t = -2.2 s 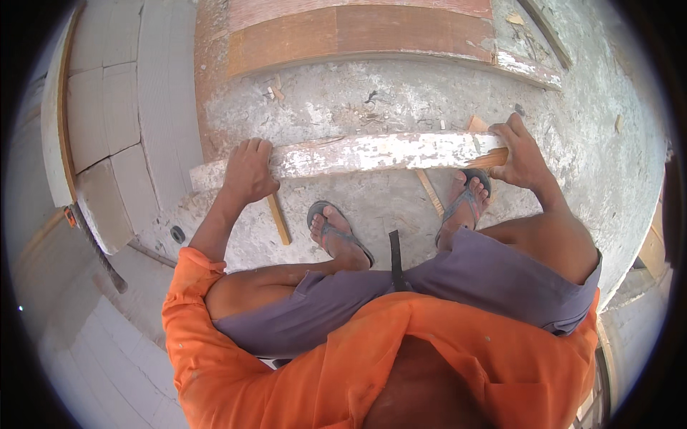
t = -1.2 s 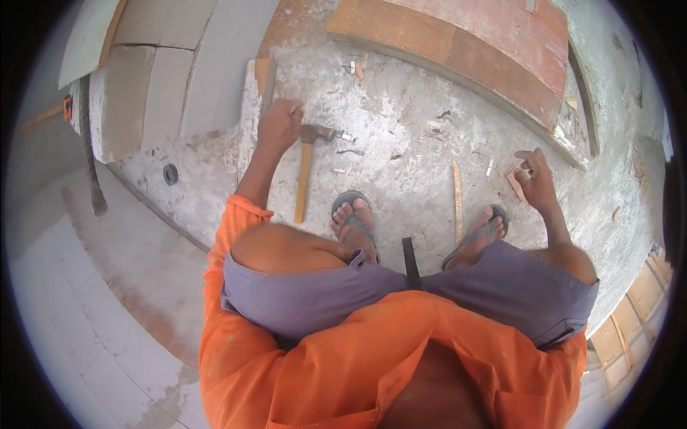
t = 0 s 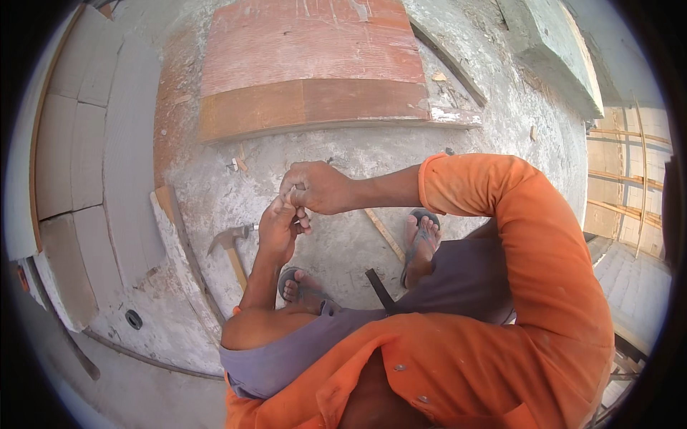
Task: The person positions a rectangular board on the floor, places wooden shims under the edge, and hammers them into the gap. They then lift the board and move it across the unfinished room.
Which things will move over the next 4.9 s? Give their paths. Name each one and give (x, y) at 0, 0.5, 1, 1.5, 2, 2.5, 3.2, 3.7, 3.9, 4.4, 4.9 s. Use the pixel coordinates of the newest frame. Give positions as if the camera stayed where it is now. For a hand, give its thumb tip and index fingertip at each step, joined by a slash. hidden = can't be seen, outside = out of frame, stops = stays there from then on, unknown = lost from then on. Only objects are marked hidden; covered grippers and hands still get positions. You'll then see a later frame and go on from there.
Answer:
claw hammer with wooden handle: (233, 255) (233, 263) (209, 254) (380, 104) (403, 93) (407, 93) (402, 65) (379, 50) (395, 115) (403, 125) (383, 119)
reddish plywood panel with wooden batten: (313, 64) (313, 64) (313, 64) (313, 64) (313, 64) (313, 64) (353, 78) (324, 71) (314, 67) stops
left hand: (292, 197)/(301, 201) (250, 278)/(232, 278) (218, 284)/(211, 275) (371, 131)/(352, 148) (400, 120)/(379, 150) (402, 120)/(378, 142) (432, 113)/(411, 138) (428, 111)/(414, 131) (392, 138)/(371, 156) (401, 143)/(373, 163) (388, 144)/(370, 163)
right hand: (294, 200)/(292, 198) (429, 93)/(427, 93) (416, 109)/(414, 106) (412, 111)/(412, 109) (412, 118)/(412, 113) (419, 108)/(416, 100) (406, 77)/(410, 79) (405, 77)/(407, 78) (404, 74)/(406, 75) stops

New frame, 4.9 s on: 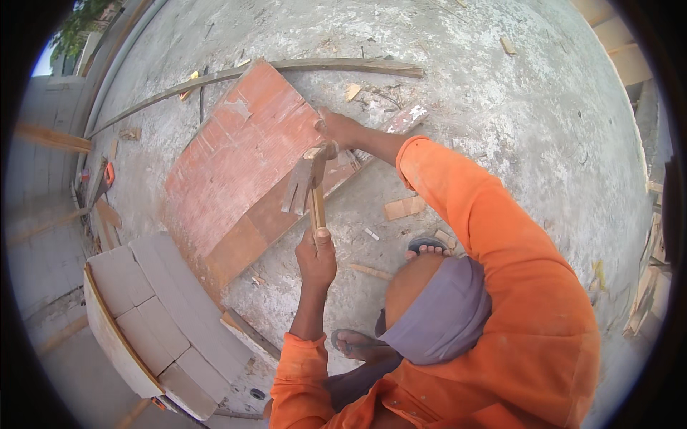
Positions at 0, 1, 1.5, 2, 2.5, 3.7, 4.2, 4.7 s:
claw hammer with wooden handle: (316, 196) (291, 312) (279, 309) stops
reddish plywood panel with wooden batten: (252, 172) (245, 185) (240, 187) (247, 193) (343, 187) (339, 148) (336, 153) (323, 169)
left hand: (325, 225)/(330, 239) (285, 315)/(278, 310) (238, 277)/(234, 282) (233, 262)/(235, 263) (322, 245)/(315, 239) (224, 208)/(225, 206) (213, 199)/(214, 199) (324, 227)/(316, 225)
right hand: (319, 125)/(323, 116) (320, 126)/(325, 113) (330, 124)/(334, 112) (345, 116)/(347, 112) unknown

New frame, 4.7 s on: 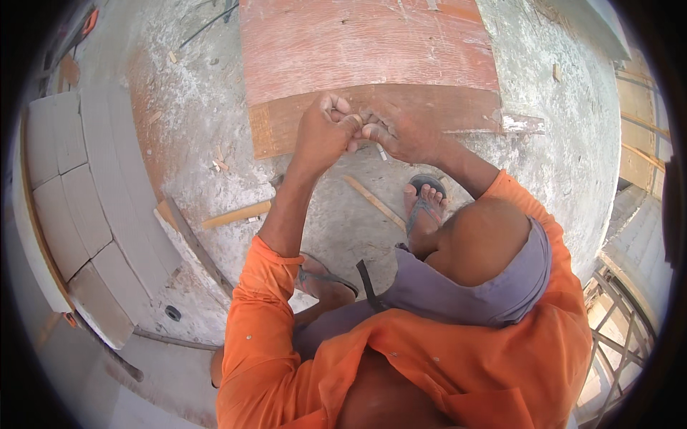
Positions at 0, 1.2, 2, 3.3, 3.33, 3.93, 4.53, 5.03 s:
claw hammer with wooden handle: (249, 211) (266, 210) (330, 156) (349, 121) (347, 116) (312, 156) (383, 137) (310, 197)
left hand: (356, 117)/(344, 112) (239, 226)/(238, 218) (323, 186)/(307, 190) (343, 160)/(327, 164) (345, 159)/(330, 162) (347, 176)/(334, 157) (361, 175)/(341, 168) (292, 223)/(277, 225)
right hand: (370, 129)/(368, 116) (386, 115)/(383, 109) (383, 125)/(381, 121) (406, 91)/(408, 72) (408, 93)/(410, 74) (406, 94)/(408, 76) (414, 93)/(415, 75) (416, 90)/(413, 72)

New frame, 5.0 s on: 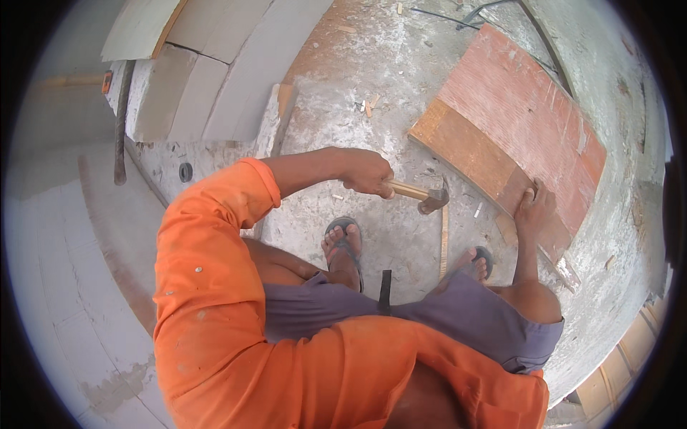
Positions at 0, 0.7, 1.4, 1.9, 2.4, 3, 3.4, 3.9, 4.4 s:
claw hammer with wooden handle: (413, 192) (349, 183) stops
reddish plywood panel with wooden batten: (515, 139) (514, 133) (536, 147) (558, 158) (558, 160) (557, 169) (569, 186) (484, 137) (483, 119)
left hand: (393, 196)/(374, 187) (392, 103)/(380, 102) (474, 89)/(456, 97) (484, 110)/(481, 102) (426, 113)/(430, 109) (432, 87)/(432, 85) (473, 59)/(473, 56) (370, 90)/(370, 90) (508, 150)/(506, 143)
right hand: (533, 191)/(540, 179) (577, 226)/(584, 227) (581, 238)/(575, 240) (586, 224)/(582, 226) (586, 224)/(586, 231) (579, 234)/(575, 235) (577, 232)/(575, 234) (557, 191)/(558, 188) (531, 177)/(535, 166)

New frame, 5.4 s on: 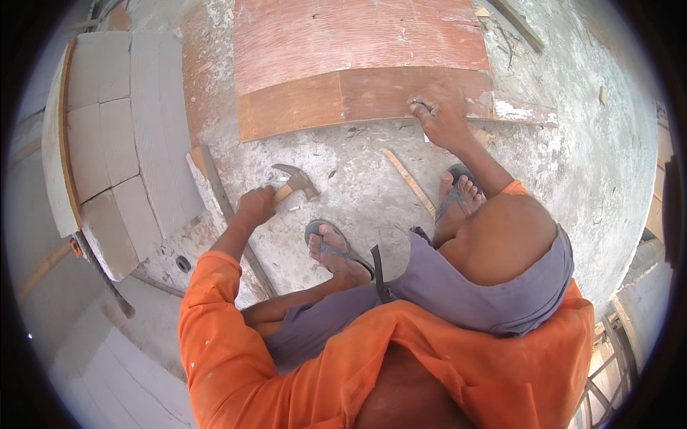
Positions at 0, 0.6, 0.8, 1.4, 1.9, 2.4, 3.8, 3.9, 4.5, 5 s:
claw hammer with wooden handle: (283, 192) (326, 146) (347, 112) (361, 98) (353, 76) (314, 92) (340, 63) (381, 115) (407, 101) (390, 106)
left hand: (271, 208)/(270, 194) (312, 187)/(301, 179) (338, 155)/(322, 145) (346, 141)/(326, 135) (353, 135)/(331, 117) (356, 139)/(341, 134) (341, 126)/(334, 130) (347, 141)/(335, 140) (345, 141)/(323, 136) (339, 146)/(321, 144)
right hand: (415, 106)/(415, 101) (415, 111)/(413, 104) (414, 111)/(412, 105) (412, 109)/(411, 99) (427, 98)/(426, 83) (445, 78)/(451, 59) (441, 77)/(448, 58) (439, 77)/(446, 58) (435, 84)/(443, 64) (437, 83)/(441, 64)

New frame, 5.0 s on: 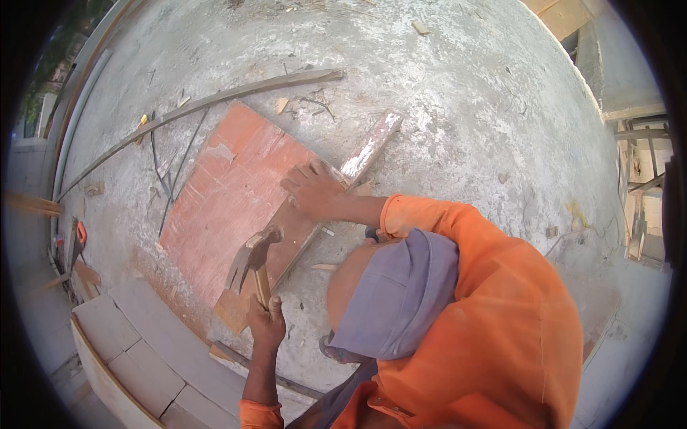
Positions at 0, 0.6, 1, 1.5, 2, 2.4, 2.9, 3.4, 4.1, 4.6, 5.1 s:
claw hammer with wooden handle: (260, 273) (260, 309) (266, 359) (267, 370) stops
reddish plywood panel with wooden batten: (245, 204) (245, 204) (245, 204) (250, 221) (230, 215) (178, 202) (277, 239) (281, 240) (274, 242) (268, 242) (268, 242)
left hand: (280, 295)/(271, 301) (275, 332)/(269, 334) (274, 363)/(273, 366) (211, 291)/(213, 298) (183, 288)/(194, 290) (156, 302)/(158, 285) (226, 296)/(231, 294) (230, 294)/(234, 291) (226, 307)/(221, 303) (175, 410)/(173, 394) outside/(153, 406)
right hand: (297, 198)/(288, 182) (306, 174)/(298, 154) (304, 129)/(310, 112) (303, 140)/(310, 144) (295, 121)/(295, 129) (263, 93)/(260, 86) (338, 141)/(324, 121) (333, 154)/(337, 152) (332, 150)/(331, 141) (338, 125)/(340, 111) (318, 109)/(316, 96)

